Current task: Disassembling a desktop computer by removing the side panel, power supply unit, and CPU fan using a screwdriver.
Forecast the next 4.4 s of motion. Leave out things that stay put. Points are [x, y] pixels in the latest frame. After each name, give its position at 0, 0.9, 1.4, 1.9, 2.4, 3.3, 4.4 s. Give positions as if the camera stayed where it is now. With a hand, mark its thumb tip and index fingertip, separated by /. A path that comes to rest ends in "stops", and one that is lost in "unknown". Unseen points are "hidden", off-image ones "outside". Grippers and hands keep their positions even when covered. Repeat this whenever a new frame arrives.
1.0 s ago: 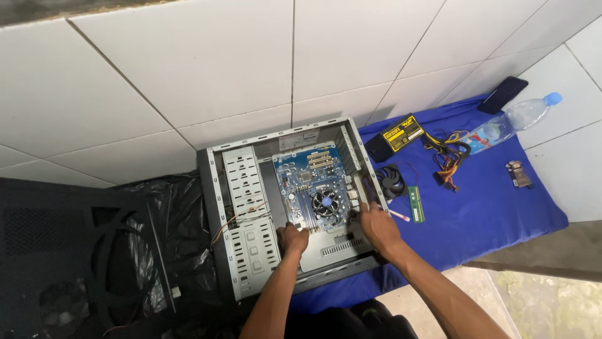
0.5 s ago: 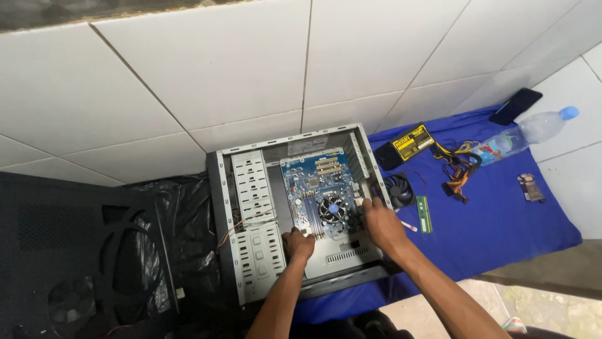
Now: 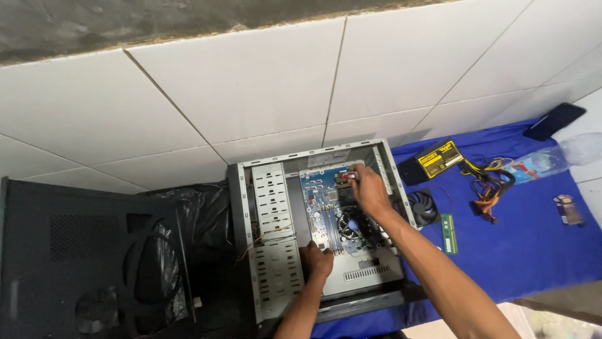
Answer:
red and white screwdriver: [346, 176] [336, 166] [334, 164] [329, 163] stops
right hand: [353, 182]/[352, 171] [341, 171]/[340, 163] [337, 165]/[339, 163] [336, 167]/[329, 164] [333, 168]/[329, 165] [327, 167]/[314, 157] [333, 164]/[327, 159]

